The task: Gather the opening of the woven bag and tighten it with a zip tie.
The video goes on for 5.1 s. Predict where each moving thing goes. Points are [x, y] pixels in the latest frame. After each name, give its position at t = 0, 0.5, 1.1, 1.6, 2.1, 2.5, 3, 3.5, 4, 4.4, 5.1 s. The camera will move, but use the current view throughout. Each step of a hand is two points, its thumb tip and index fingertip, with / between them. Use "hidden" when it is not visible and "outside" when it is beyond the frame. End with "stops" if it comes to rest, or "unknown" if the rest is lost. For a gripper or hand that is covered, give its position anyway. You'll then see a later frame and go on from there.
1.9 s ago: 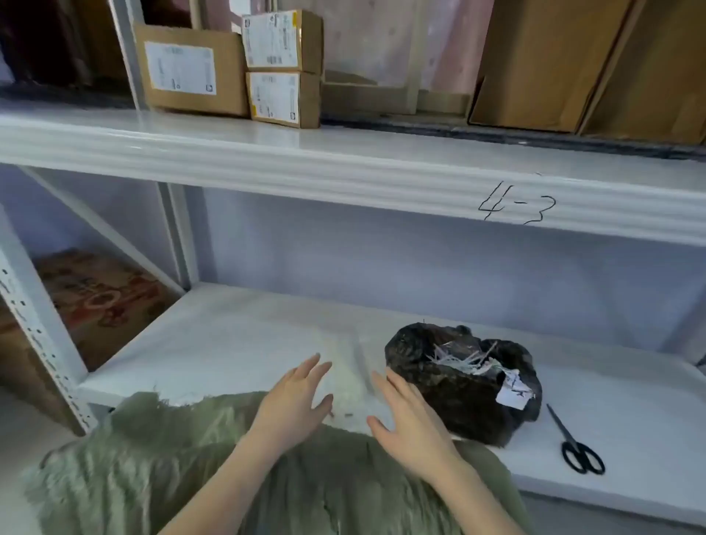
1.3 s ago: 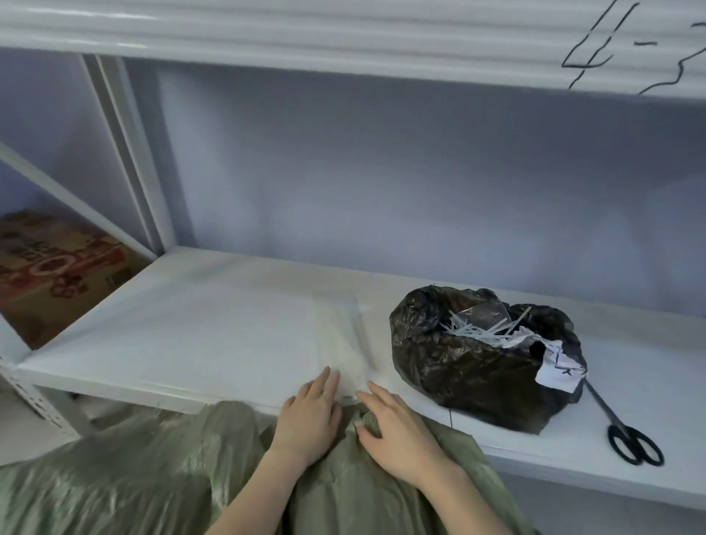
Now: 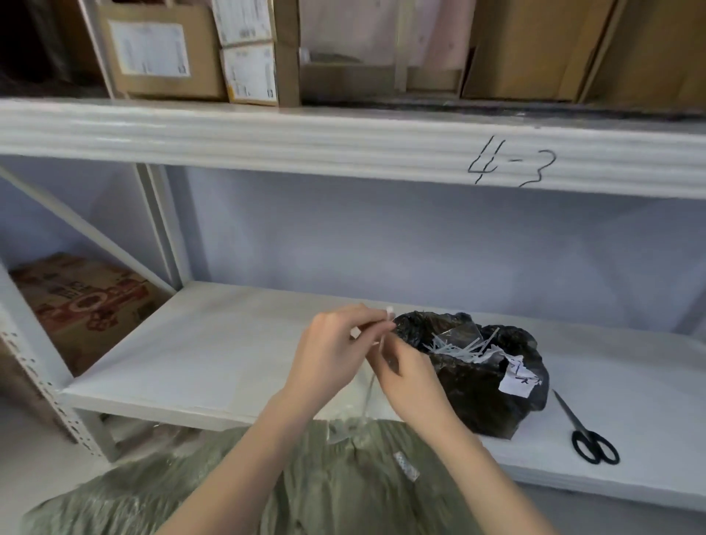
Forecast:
green woven bag: [309, 491] [309, 491] [309, 491] [309, 491] outside outside outside outside outside outside outside
white zip tie: [384, 331] outside [569, 500] [498, 456] [475, 467] [538, 418] [533, 443] hidden hidden hidden hidden
left hand: [391, 321]/[395, 317] [551, 368]/[611, 392] [583, 516]/[595, 488] [451, 472]/[429, 422] [423, 513]/[366, 457] [377, 496]/[368, 459] [391, 439]/[423, 422] [410, 399]/[423, 333] [420, 467]/[426, 482] [422, 455]/[464, 418] [411, 416]/[430, 442]
right hand: [364, 340]/[362, 355] [473, 446]/[479, 530] [541, 486]/outside [498, 468]/[515, 528] outside/[485, 516] [482, 504]/[504, 470] [463, 475]/[477, 466] [464, 511]/[468, 431] [477, 516]/[480, 435] [435, 524]/[440, 427] [462, 482]/[470, 417]

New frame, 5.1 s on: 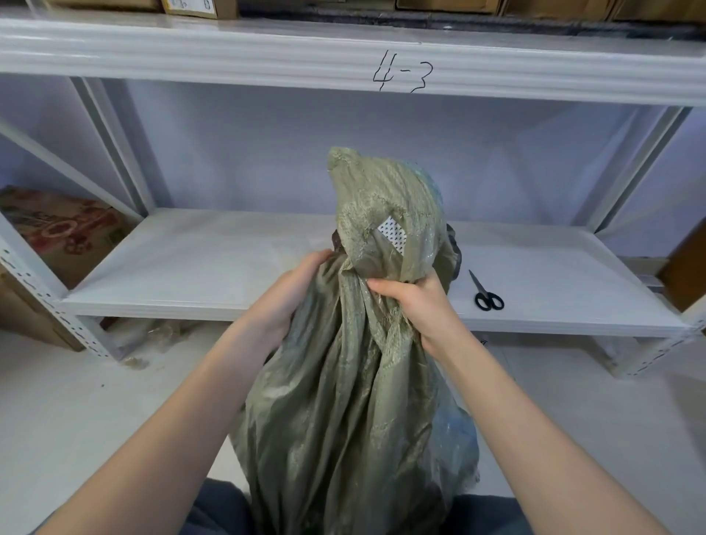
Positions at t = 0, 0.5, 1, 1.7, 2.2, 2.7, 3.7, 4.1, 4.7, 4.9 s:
green woven bag: [359, 370] [355, 364] [356, 361] [360, 346] [355, 361] [340, 354] hidden hidden [346, 362] [346, 361]
white zip tie: hidden hidden hidden hidden hidden [423, 229] [398, 255] [388, 261] [364, 275] [366, 273]
left hand: [336, 251]/[353, 273] [336, 250]/[371, 251] [351, 250]/[381, 249] [350, 248]/[385, 253] [378, 294]/[374, 278] [334, 248]/[353, 262] unknown
right hand: [366, 282]/[377, 254] [351, 288]/[356, 261] [365, 285]/[379, 250] [359, 277]/[371, 249] [363, 297]/[358, 299] [377, 245]/[396, 266] [386, 259]/[377, 256] [376, 261]/[364, 259] [361, 263]/[358, 266] [347, 274]/[333, 256]

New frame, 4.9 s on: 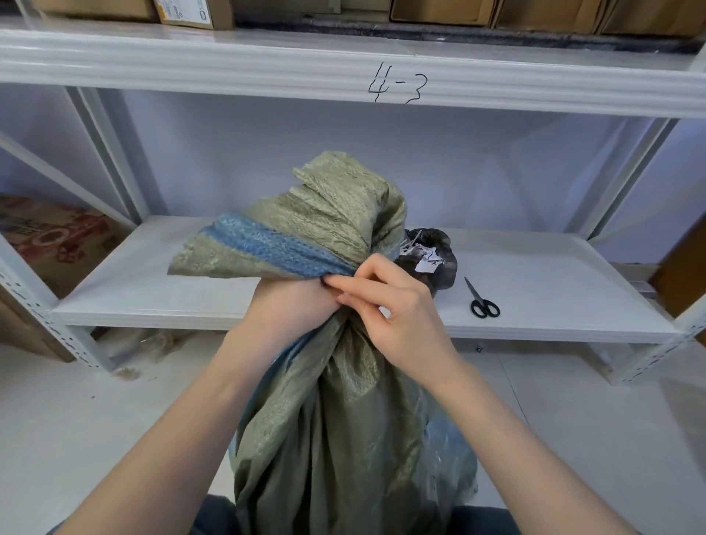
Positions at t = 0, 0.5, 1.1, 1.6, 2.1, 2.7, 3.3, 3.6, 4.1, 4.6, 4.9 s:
white zip tie: [362, 284] [367, 278] [372, 271] [371, 265] [369, 268] [366, 275] [370, 277] [369, 275] [364, 272] hidden hidden
left hand: [327, 278]/[343, 310] [350, 261]/[365, 263] [378, 277]/[373, 252] [354, 260]/[368, 246] [354, 268]/[369, 252] [361, 273]/[367, 262] [361, 273]/[366, 265] [365, 277]/[369, 270] [373, 281]/[377, 264] [365, 273]/[365, 274] [365, 276]/[365, 274]
right hand: [343, 285]/[329, 267] [374, 284]/[353, 246] [357, 287]/[350, 245] [369, 276]/[382, 267] [368, 275]/[374, 266] [369, 275]/[370, 272] [382, 264]/[378, 284] [373, 265]/[372, 291] [382, 263]/[386, 289] [366, 269]/[372, 293] [368, 269]/[375, 290]

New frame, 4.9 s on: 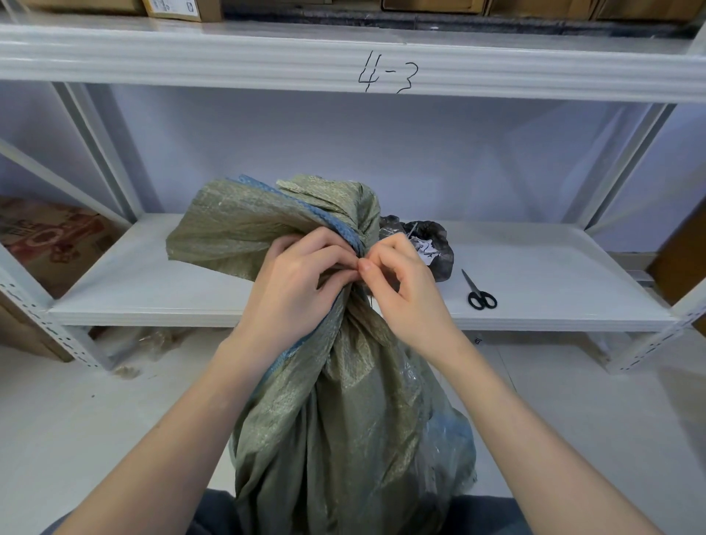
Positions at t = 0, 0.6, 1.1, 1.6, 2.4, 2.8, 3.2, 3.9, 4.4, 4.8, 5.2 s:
white zip tie: hidden hidden hidden [365, 261] [378, 267] [378, 263] [378, 262] [393, 269] [397, 264] [382, 264] [377, 265]
left hand: [358, 268]/[358, 267] [355, 266]/[356, 268] [356, 267]/[353, 270] [340, 262]/[341, 259] [352, 266]/[345, 263] [347, 267]/[342, 262] [346, 266]/[340, 263] [346, 273]/[342, 270] [346, 271]/[342, 267] [334, 270]/[339, 260] [329, 267]/[325, 245]
right hand: [360, 262]/[368, 283] [365, 260]/[366, 279] [358, 257]/[366, 290] [386, 239]/[392, 279] [364, 260]/[371, 289] [375, 254]/[364, 271] [383, 256]/[373, 270] [352, 266]/[355, 292] [364, 261]/[365, 287] [353, 267]/[348, 276] [375, 259]/[379, 251]

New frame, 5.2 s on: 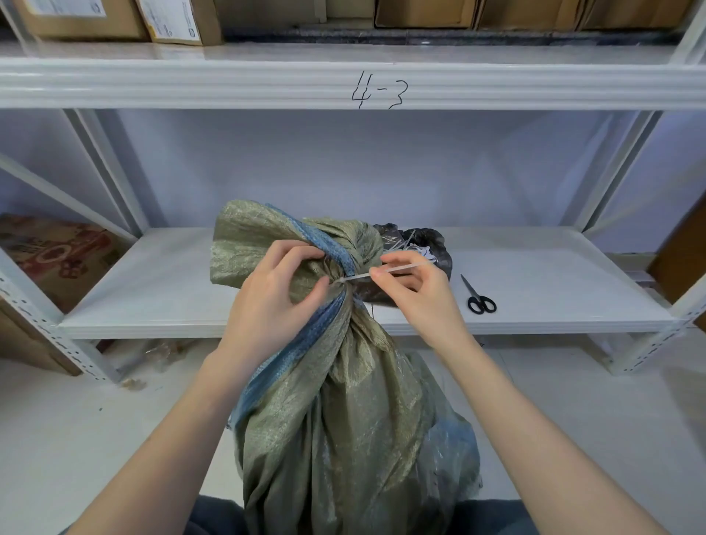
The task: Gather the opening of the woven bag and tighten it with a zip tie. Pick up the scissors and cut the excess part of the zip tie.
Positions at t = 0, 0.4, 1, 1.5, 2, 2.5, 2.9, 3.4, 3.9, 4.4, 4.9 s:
white zip tie: [375, 274] [373, 288] [373, 288] [373, 288] [373, 288] [373, 288] [373, 288] [373, 288] [373, 288] [396, 287] [390, 279]
black-handled scissors: [477, 298] [477, 298] [477, 298] [483, 295] [468, 303] [519, 251] [485, 230] [380, 263] [408, 318] stops
left hand: [328, 277]/[323, 255] [352, 268]/[342, 229] [509, 296]/[517, 266] [483, 319]/[488, 298] [478, 317]/[487, 312] [507, 265]/[537, 263] [478, 277]/[495, 278] [314, 266]/[340, 257] [338, 258]/[354, 256] [372, 285]/[377, 279] [378, 288]/[373, 290]
right hand: [372, 268]/[376, 260] [400, 260]/[418, 234] [543, 288]/[553, 259] [498, 317]/[495, 295] [489, 321]/[481, 310] [551, 259]/[534, 267] [489, 253]/[494, 271] [364, 283]/[385, 284] [400, 342]/[424, 331] [401, 344]/[423, 336] [401, 340]/[419, 334]

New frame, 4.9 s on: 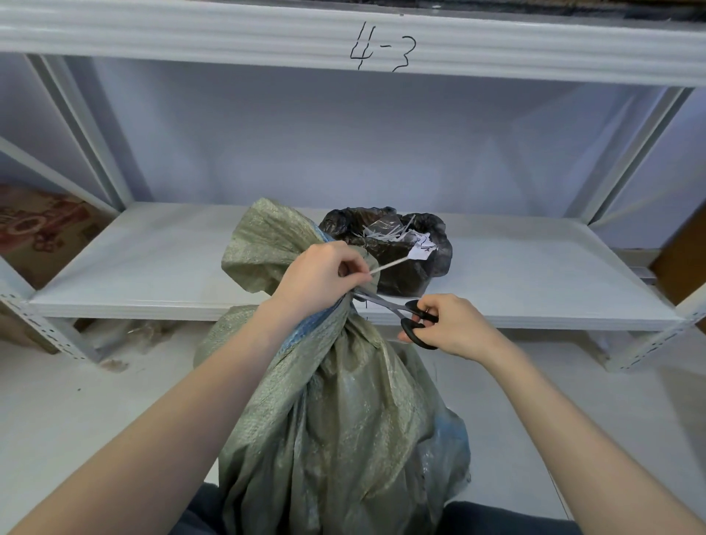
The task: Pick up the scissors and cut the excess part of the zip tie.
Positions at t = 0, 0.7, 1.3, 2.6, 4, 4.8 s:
white zip tie: [386, 266] [347, 227] [357, 227] [357, 217] hidden [438, 257]
black-handled scissors: [399, 310] [385, 302] [370, 288] [354, 292] [477, 285] [456, 271]
left hand: [373, 276]/[367, 278] [347, 253]/[331, 260] [357, 251]/[340, 257] [357, 244]/[342, 251] [437, 274]/[438, 280] [424, 265]/[428, 266]
right hand: [396, 333]/[415, 328] [380, 320]/[411, 320] [373, 302]/[401, 307] [349, 297]/[386, 299] [484, 295]/[482, 300] [465, 270]/[469, 263]

